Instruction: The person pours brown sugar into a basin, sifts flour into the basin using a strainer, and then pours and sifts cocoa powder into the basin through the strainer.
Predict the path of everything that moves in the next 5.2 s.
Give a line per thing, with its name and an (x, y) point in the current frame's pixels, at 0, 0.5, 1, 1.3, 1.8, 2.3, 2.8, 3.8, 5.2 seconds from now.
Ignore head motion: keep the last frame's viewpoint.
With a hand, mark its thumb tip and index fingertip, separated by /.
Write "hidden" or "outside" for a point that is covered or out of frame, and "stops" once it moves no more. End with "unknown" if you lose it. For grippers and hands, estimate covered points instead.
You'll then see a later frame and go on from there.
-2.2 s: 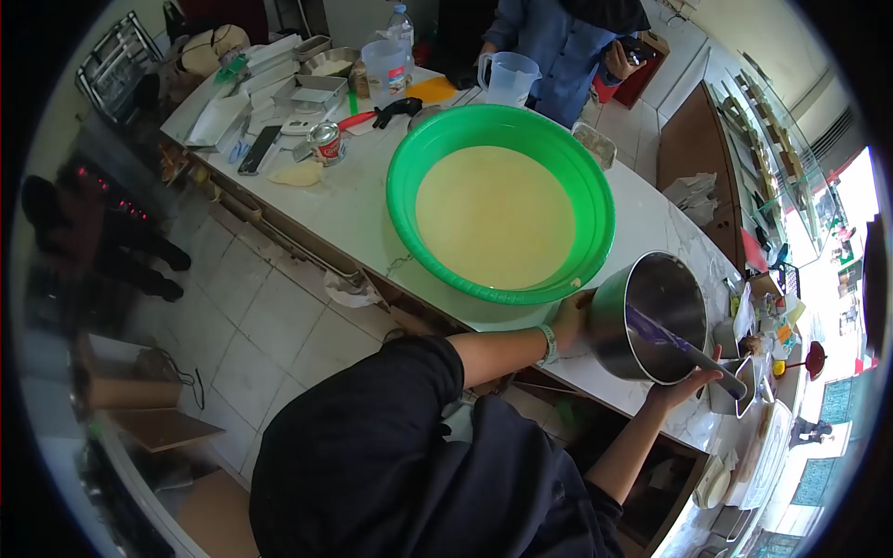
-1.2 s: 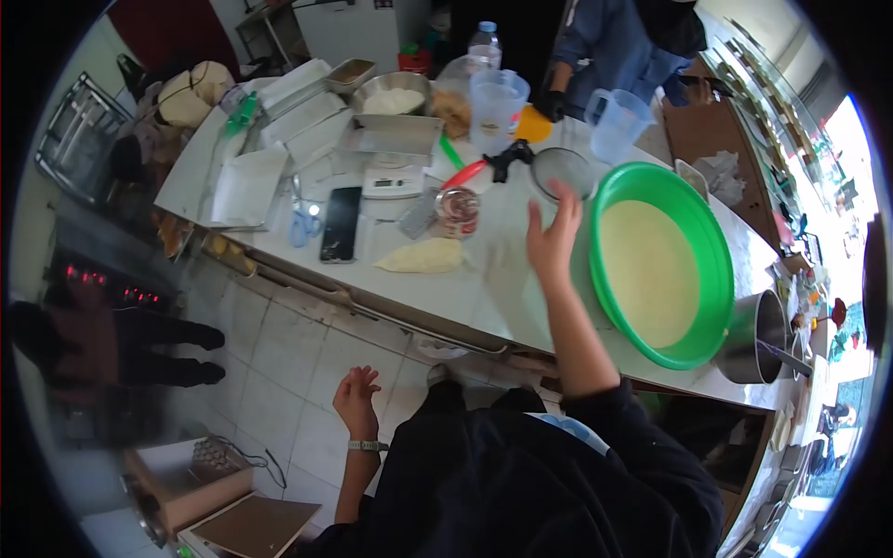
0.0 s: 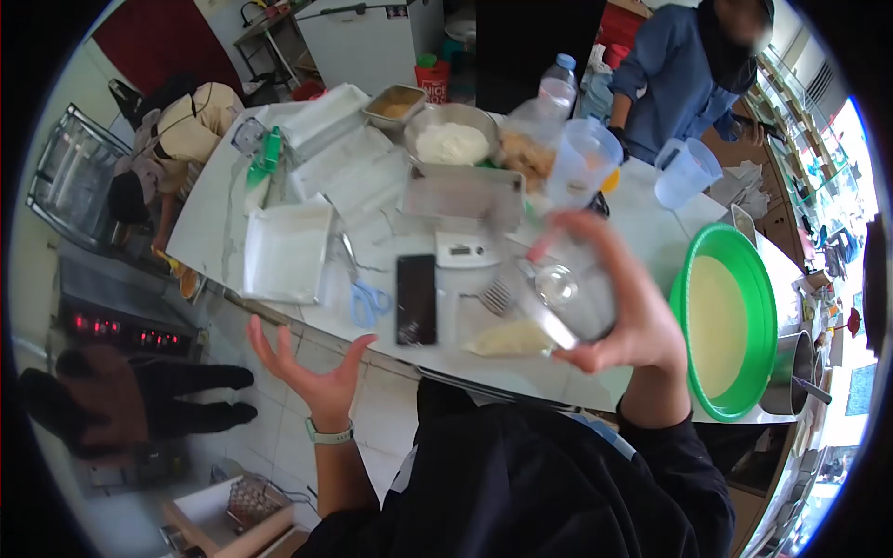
round metal mesh strainer: (561, 286) (227, 293) (185, 297) (178, 245) (349, 186) (571, 279) (555, 300) (556, 280) (655, 343)
square steel brown sugar container: (396, 106) (388, 105) (394, 96) (376, 88) (595, 363) (614, 376) (621, 374) (619, 366) (602, 440)
empty square steel container: hidden (391, 126) (397, 118) (382, 128) hidden hidden hidden hidden (564, 434)
left hand: (347, 334)/(294, 329) (233, 323)/(228, 343) (217, 315)/(220, 334) (227, 275)/(238, 294) (397, 290)/(368, 291) (590, 370)/(572, 370) (579, 372)/(565, 375) (581, 385)/(563, 374) (562, 471)/(580, 402)
right hand: (562, 353)/(564, 223) (410, 93)/(427, 100) (420, 89)/(422, 94) (405, 66)/(405, 64) (637, 355)/(645, 337) (638, 360)/(648, 350) (646, 358)/(647, 349) (598, 405)/(635, 339) (600, 486)/(624, 424)

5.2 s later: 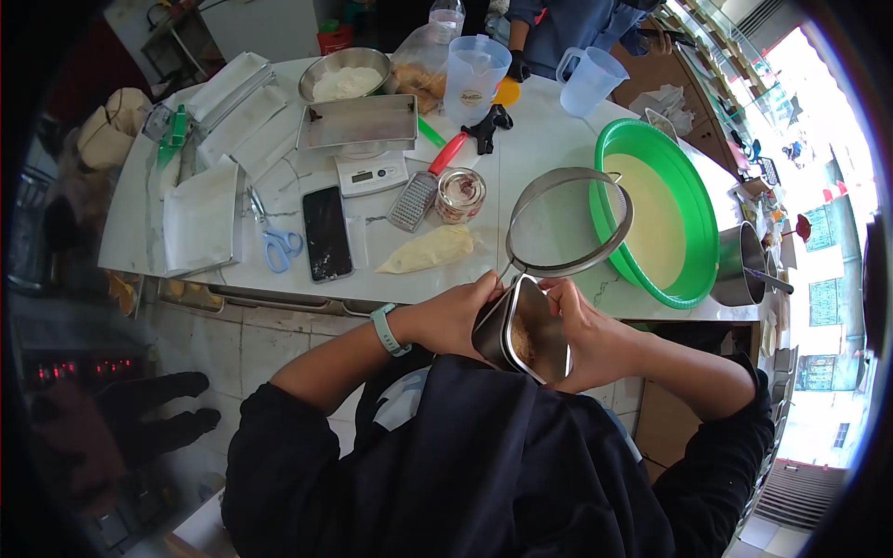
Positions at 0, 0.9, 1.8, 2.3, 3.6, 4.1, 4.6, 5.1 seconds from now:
round metal mesh strainer: (569, 220) (584, 229) (523, 163) (438, 129) (488, 142) (427, 167) (452, 151) (514, 85)
square steel brown sugar container: (533, 332) (532, 337) (626, 282) (604, 303) (699, 216) (727, 193) (694, 205) (716, 219)
empty square steel container: (491, 335) (485, 336) (537, 261) (522, 259) stops
left hand: (497, 375)/(500, 296) (485, 367)/(498, 289) (532, 300)/(519, 231) (510, 275)/(479, 225) (533, 245)/(501, 230) (475, 254)/(447, 247) (492, 260)/(463, 260) (521, 212)/(525, 202)
right hand: (546, 386)/(553, 309) (535, 388)/(550, 291) (629, 333)/(665, 264) (611, 355)/(642, 284) (700, 228)/(725, 200) (710, 222)/(732, 188) (674, 239)/(696, 205) (731, 244)/(747, 217)

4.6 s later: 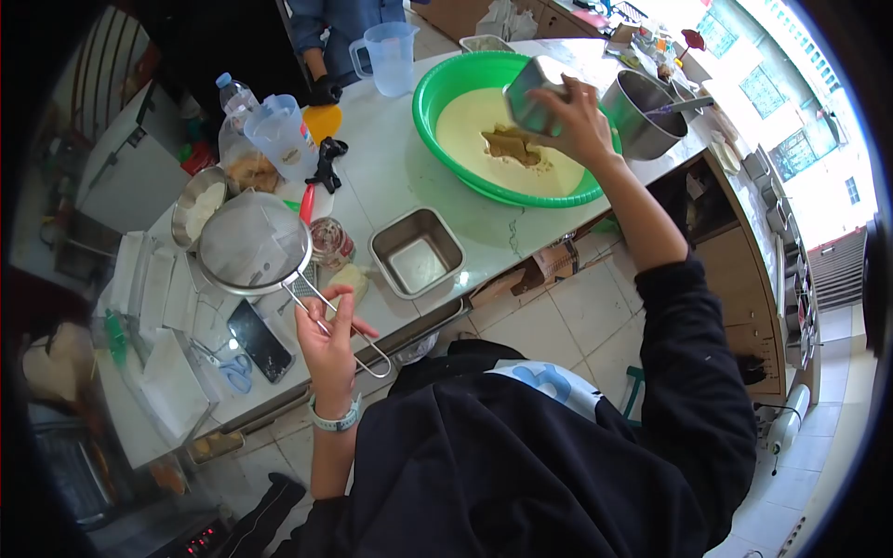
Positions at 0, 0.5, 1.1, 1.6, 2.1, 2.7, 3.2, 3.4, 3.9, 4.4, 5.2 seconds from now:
round metal mesh strainer: (254, 241) (258, 154) outside outside (132, 210) (154, 374) (159, 390) (168, 398) (189, 448) (156, 372) (333, 142)
square steel brown sugar container: (540, 95) (572, 90) (535, 62) (534, 50) (423, 230) (402, 257) stops
round steel flour bowl: (201, 206) (201, 206) (201, 206) (201, 206) (201, 206) (201, 206) (201, 206) (201, 206) (197, 211) (152, 178) (528, 43)
left hand: (344, 298)/(323, 313) (338, 244)/(341, 230) (499, 61)/(479, 70) (498, 57)/(493, 35) (205, 219)/(232, 224) (195, 364)/(211, 362) (206, 395)/(225, 400) (217, 402)/(233, 406) (236, 452)/(249, 450) (192, 408)/(196, 398) (325, 220)/(356, 225)
right hand: (540, 140)/(533, 94) (598, 103)/(602, 65) (578, 85)/(581, 25) (559, 87)/(571, 31) (457, 207)/(461, 203) (464, 190)/(477, 159) (511, 75)/(515, 74) (274, 140)/(277, 125) (221, 195)/(228, 194) (189, 163)/(187, 146) (600, 64)/(585, 34)

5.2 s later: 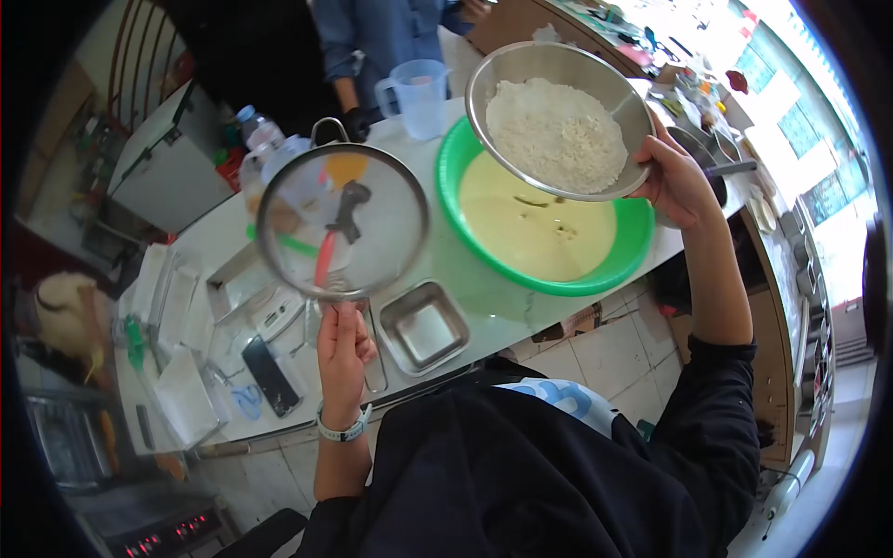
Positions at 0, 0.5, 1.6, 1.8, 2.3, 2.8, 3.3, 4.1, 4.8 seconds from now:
round metal mesh strainer: (343, 220) (395, 176) (528, 183) (530, 184) (534, 183) (547, 179) (547, 177) (553, 182) (543, 176)
round steel flour bowl: (561, 121) (637, 125) (574, 142) (570, 139) (575, 134) (577, 124) (587, 114) (606, 109) (619, 109)
left hand: (332, 305)/(364, 309) (413, 248)/(426, 264) (559, 217)/(547, 204) (559, 218)/(545, 201) (560, 218)/(545, 196) (565, 219)/(551, 193) (562, 219)/(545, 196) (558, 223)/(536, 202) (553, 218)/(534, 204)
right hand: (642, 147)/(629, 102) (695, 154)/(683, 117) (616, 144)/(604, 96) (614, 148)/(607, 98) (619, 152)/(622, 105) (618, 152)/(629, 109) (619, 146)/(637, 114) (637, 146)/(649, 112) (650, 147)/(659, 114)

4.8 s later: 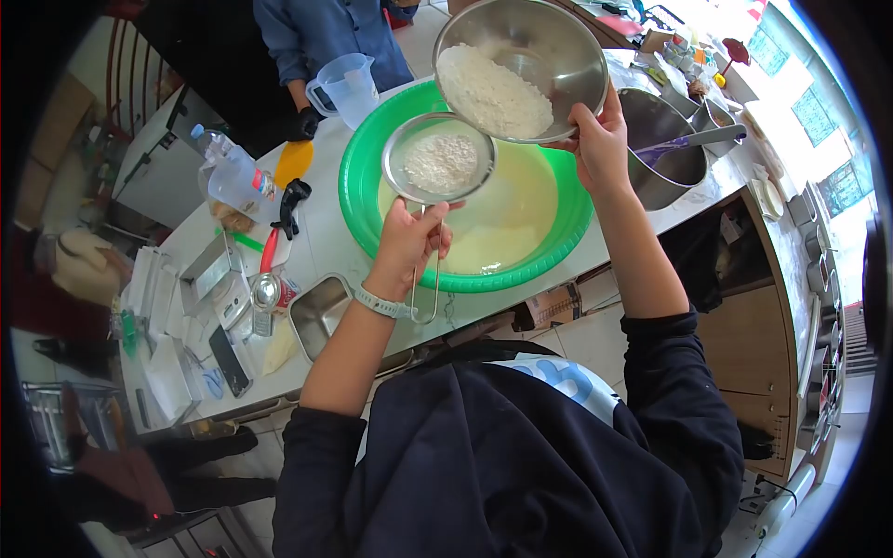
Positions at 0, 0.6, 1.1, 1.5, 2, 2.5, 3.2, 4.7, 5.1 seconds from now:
round metal mesh strainer: (438, 159) (436, 158) (444, 158) (439, 158) (447, 160) (453, 168) (453, 168) (438, 159) (439, 161)
round steel flour bowl: (520, 68) (531, 72) (535, 71) (534, 70) (519, 76) (479, 101) (472, 106) (514, 80) (514, 81)
right hand: (571, 109)/(588, 68) (583, 115)/(600, 73) (587, 114)/(603, 72) (587, 111)/(606, 70) (572, 112)/(593, 68) (537, 128)/(539, 73) (529, 140)/(528, 92) (555, 126)/(590, 87) (554, 128)/(587, 88)

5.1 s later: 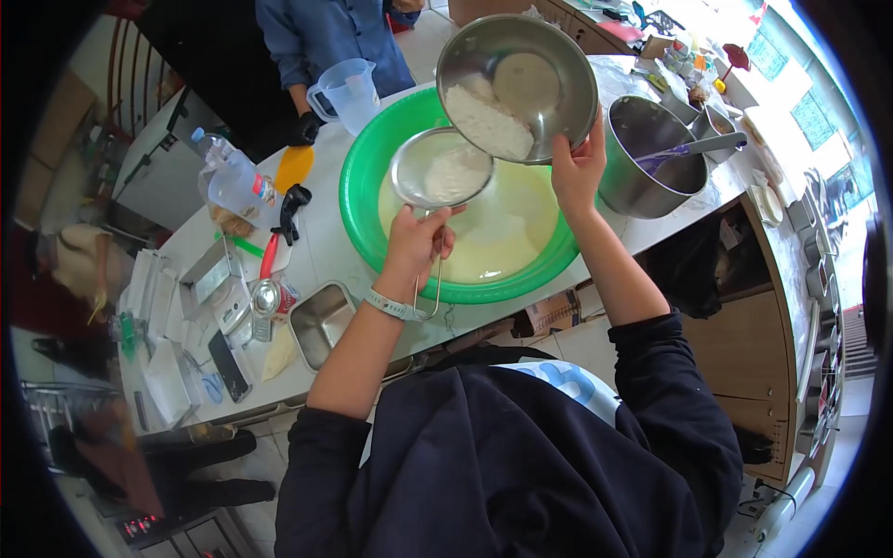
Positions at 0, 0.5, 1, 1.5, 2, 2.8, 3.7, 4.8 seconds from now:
round metal mesh strainer: (442, 169) (444, 165) (465, 170) (470, 173) (472, 174) (458, 173) (435, 165) (444, 165)
round steel flour bowl: (518, 89) (518, 89) (519, 90) (519, 89) (517, 90) (454, 107) (493, 88) (513, 84)
left hand: (451, 209)/(442, 195) (456, 212)/(448, 192) (460, 217)/(453, 203) (470, 221)/(461, 205) (467, 220)/(460, 206) (461, 215)/(452, 196) (450, 212)/(437, 196) (457, 212)/(444, 193)
right hand: (558, 137)/(591, 97) (560, 136)/(594, 96) (557, 138)/(592, 98) (556, 137)/(592, 101) (556, 138)/(591, 98) (521, 145)/(510, 104) (545, 135)/(568, 99) (558, 134)/(595, 100)

